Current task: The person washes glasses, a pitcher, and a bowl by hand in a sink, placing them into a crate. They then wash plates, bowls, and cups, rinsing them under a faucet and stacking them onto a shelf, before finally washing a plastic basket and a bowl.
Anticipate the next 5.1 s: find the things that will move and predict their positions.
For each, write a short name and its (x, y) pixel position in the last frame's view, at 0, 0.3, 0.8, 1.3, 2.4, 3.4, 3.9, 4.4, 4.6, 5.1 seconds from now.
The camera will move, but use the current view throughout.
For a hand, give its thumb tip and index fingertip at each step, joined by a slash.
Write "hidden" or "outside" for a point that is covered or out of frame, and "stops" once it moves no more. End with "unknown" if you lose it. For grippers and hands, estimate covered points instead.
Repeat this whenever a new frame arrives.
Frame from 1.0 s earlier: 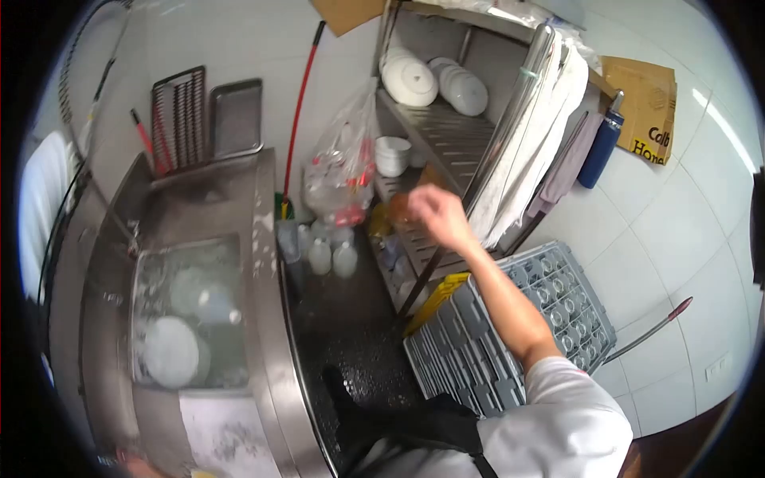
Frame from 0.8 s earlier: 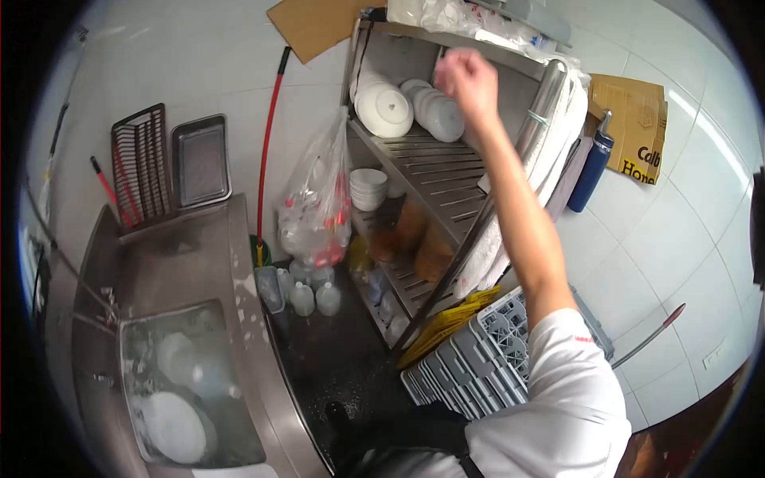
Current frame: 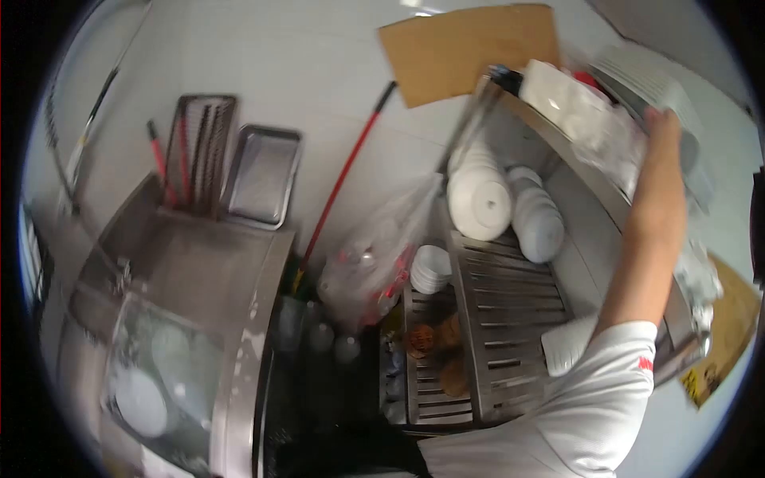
white perforated plastic basket: (655, 110) (633, 133) (434, 289) (155, 410) hidden outside stops
left hand: (215, 477)/(205, 461) (203, 470)/(204, 476) (201, 476)/(199, 476) outside unknown
right hand: (672, 107)/(662, 104) (565, 60)/(562, 63) (450, 56)/(450, 58) (107, 351)/(104, 329) unknown

